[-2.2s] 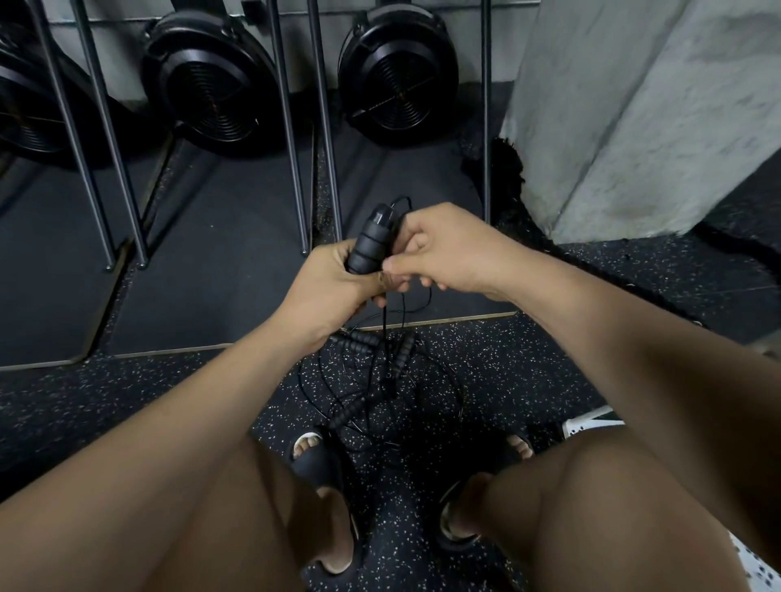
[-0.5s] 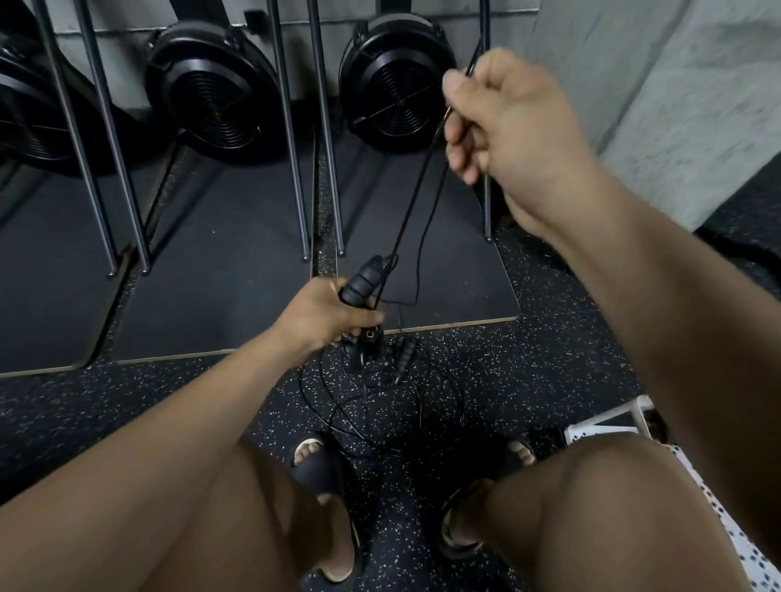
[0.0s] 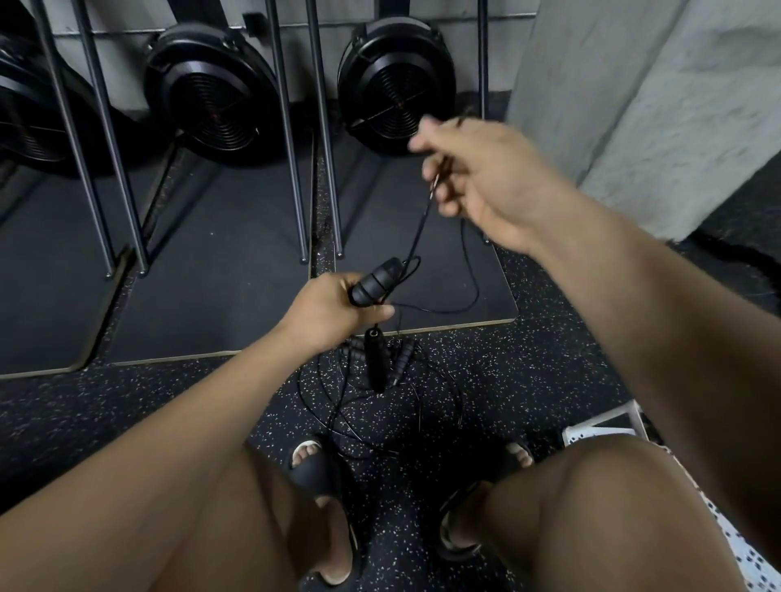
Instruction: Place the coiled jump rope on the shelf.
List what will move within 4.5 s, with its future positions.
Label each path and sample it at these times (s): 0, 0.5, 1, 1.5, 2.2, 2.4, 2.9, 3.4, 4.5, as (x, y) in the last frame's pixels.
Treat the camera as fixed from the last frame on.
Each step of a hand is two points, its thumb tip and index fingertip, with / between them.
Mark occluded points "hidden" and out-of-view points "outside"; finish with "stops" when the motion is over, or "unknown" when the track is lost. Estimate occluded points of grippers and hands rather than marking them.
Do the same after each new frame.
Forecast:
black jump rope with foam handles: (375, 290) (382, 294) (369, 273) (400, 251) (395, 270) (395, 256) (456, 221) (461, 213) (452, 222)
left hand: (392, 311)/(374, 308) (402, 309)/(387, 306) (375, 227)/(368, 232) (396, 232)/(414, 255) (337, 192)/(345, 225) (356, 210)/(380, 241) (411, 251)/(398, 299) (412, 242)/(401, 300) (423, 243)/(410, 303)
right hand: (427, 124)/(420, 154) (440, 67)/(426, 90) (384, 274)/(390, 304) (419, 239)/(415, 275) (404, 309)/(394, 283) (402, 304)/(389, 265) (459, 270)/(463, 222) (451, 263)/(449, 229) (458, 265)/(465, 236)

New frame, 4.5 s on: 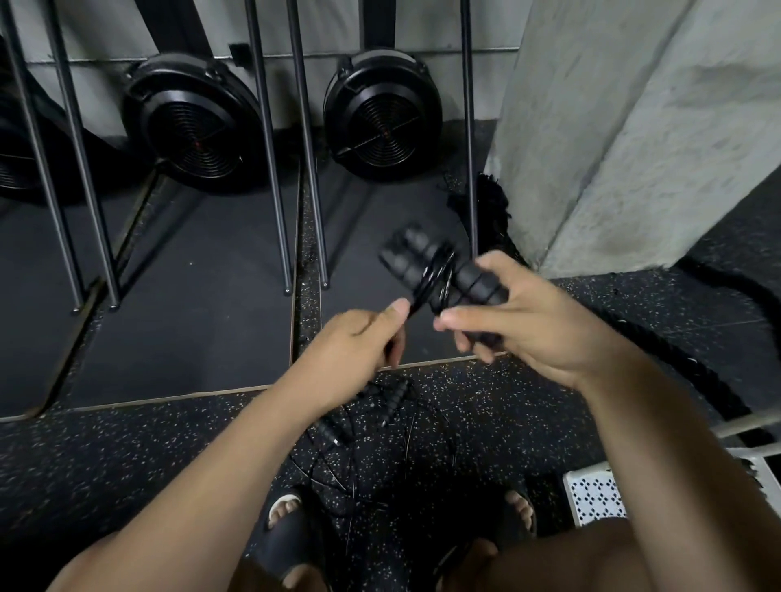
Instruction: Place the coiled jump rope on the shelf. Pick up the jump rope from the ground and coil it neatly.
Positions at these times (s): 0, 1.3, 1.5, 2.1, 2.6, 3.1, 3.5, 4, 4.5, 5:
black jump rope with foam handles: (439, 276) (434, 254) (449, 300) (458, 295) (672, 429) (747, 534) (738, 543) (772, 574) hidden hidden
left hand: (407, 299)/(394, 366) (406, 315)/(411, 361) (424, 350)/(406, 369) (446, 325)/(466, 347) (709, 450)/(671, 467) (728, 528)/(710, 484) (697, 526)/(695, 517) (632, 487)/(628, 476) (386, 412)/(384, 414) (393, 413)/(380, 401)
right hand: (447, 326)/(454, 290) (461, 306)/(451, 284) (453, 332)/(473, 308) (470, 328)/(474, 316) (653, 460)/(686, 438) (753, 540)/(766, 552) (750, 556)/(747, 577) (750, 566)/(759, 579) (449, 407)/(443, 409) (411, 403)/(390, 381)

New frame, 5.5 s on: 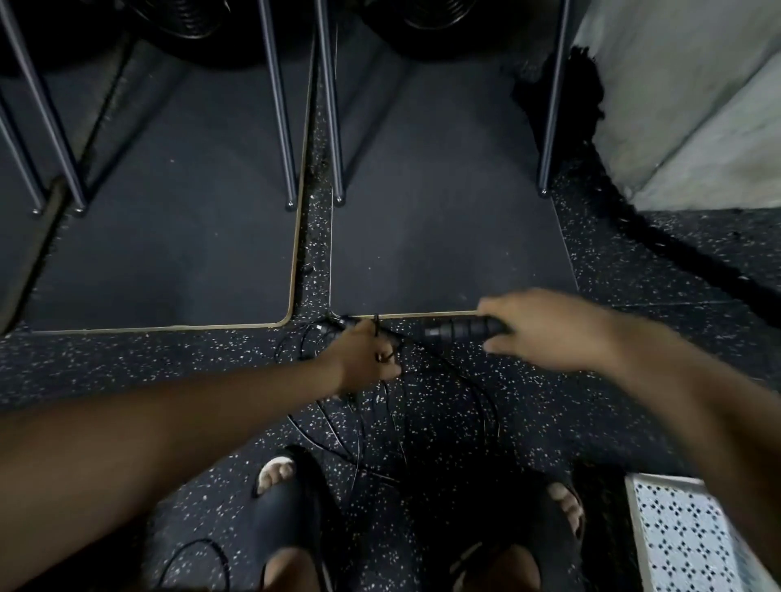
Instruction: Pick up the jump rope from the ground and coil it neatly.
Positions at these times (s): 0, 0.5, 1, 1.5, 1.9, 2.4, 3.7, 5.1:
black jump rope with foam handles: (464, 330) outside (497, 248) hidden hidden outside (483, 309) (599, 299)
left hand: (395, 370)/(386, 371) (353, 344)/(354, 392) unknown

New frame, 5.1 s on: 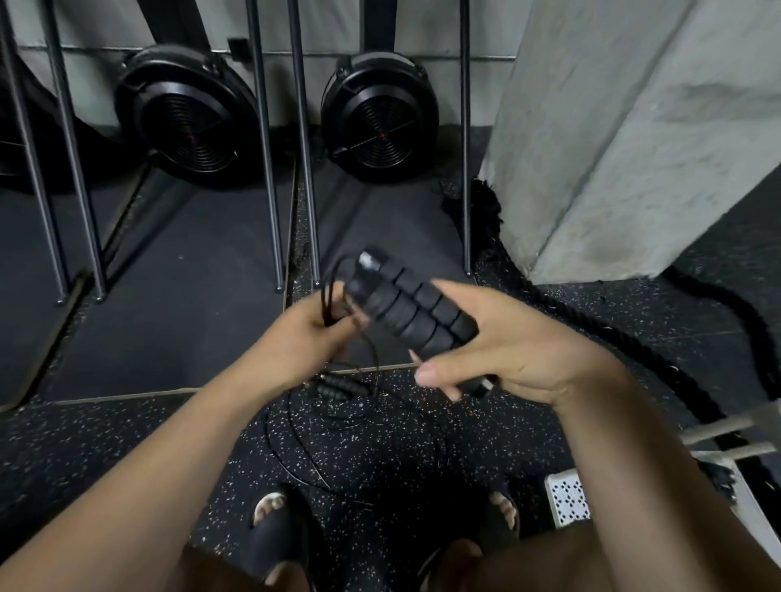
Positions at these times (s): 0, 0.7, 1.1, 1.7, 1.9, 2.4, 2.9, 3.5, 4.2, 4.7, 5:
black jump rope with foam handles: (412, 311) (393, 423) (433, 308) (453, 273) (414, 347) (404, 292) (453, 283) (410, 288) (408, 274) (478, 231) (473, 229)
left hand: (365, 321)/(370, 320) (380, 357)/(357, 361) (402, 349)/(383, 382) (408, 337)/(389, 368) (406, 347)/(383, 363) (387, 308)/(380, 350) (373, 343)/(371, 368) (382, 326)/(394, 341) (325, 329)/(344, 328) (265, 312)/(265, 321) (260, 311)/(259, 313)
right hand: (419, 385)/(408, 337) (441, 467)/(395, 418) (423, 360)/(442, 313) (430, 319)/(459, 283) (422, 402)/(430, 355) (415, 356)/(400, 317) (443, 320)/(472, 266) (418, 342)/(409, 302) (413, 311)/(421, 282) (472, 262)/(477, 239) (461, 262)/(470, 238)

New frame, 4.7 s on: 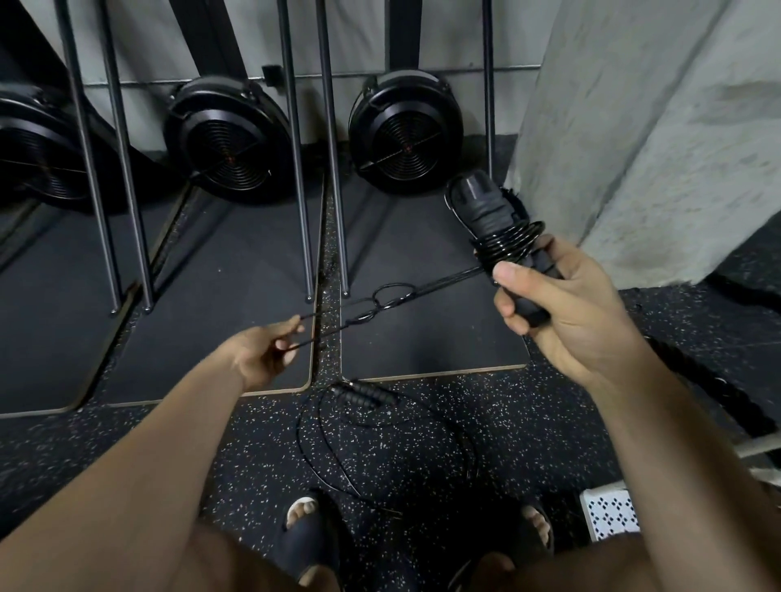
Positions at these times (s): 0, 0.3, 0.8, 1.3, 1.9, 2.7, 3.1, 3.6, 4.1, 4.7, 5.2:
black jump rope with foam handles: (504, 242) (499, 240) (450, 266) (446, 266) (435, 374) (460, 287) (431, 357) (419, 370) (472, 321) (703, 482) outside
left hand: (300, 322)/(301, 330) (295, 320)/(295, 322) (271, 360)/(264, 363) (443, 331)/(464, 351) (416, 390)/(416, 378) (452, 346)/(444, 366) (419, 360)/(421, 361) (438, 320)/(430, 330) (455, 295)/(466, 297) (695, 479)/(689, 484) outside/(755, 522)
right hand: (498, 272)/(503, 250) (488, 272)/(496, 249) (433, 303)/(456, 276) (431, 305)/(463, 273) (446, 407)/(447, 372) (459, 315)/(492, 293) (432, 384)/(445, 349) (456, 393)/(451, 365) (509, 339)/(512, 335) (719, 499)/(705, 499) outside

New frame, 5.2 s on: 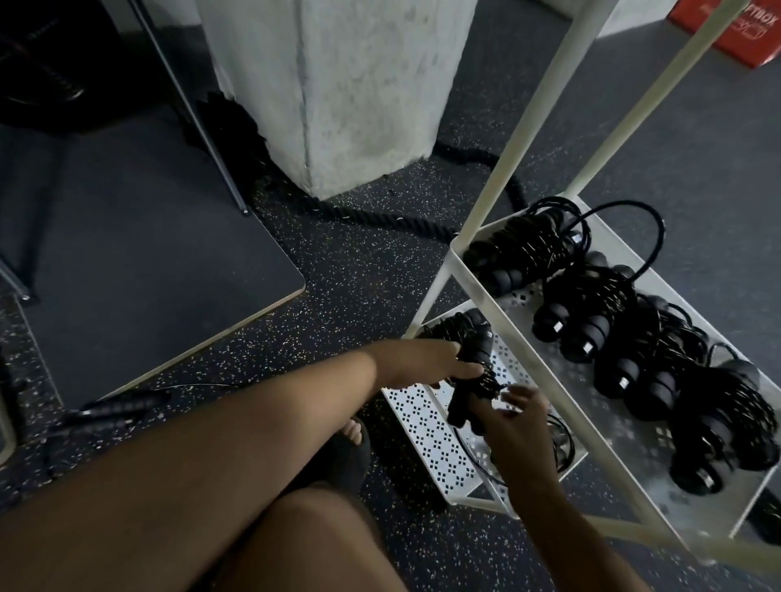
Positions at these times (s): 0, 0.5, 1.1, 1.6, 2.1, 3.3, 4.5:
black jump rope with foam handles: (473, 378) (474, 397) (479, 376) (475, 363) (481, 364) (475, 362) hidden
left hand: (487, 366)/(459, 351) (474, 372)/(478, 358) (470, 376)/(470, 354) (462, 393)/(468, 347) (463, 398)/(465, 361) (454, 419)/(466, 391) (105, 445)/(108, 421)
right hand: (468, 394)/(487, 406) (488, 364)/(484, 375) (497, 366)/(490, 361) (465, 388)/(491, 358) (474, 391)/(490, 377) (470, 400)/(476, 384) (131, 418)/(138, 391)

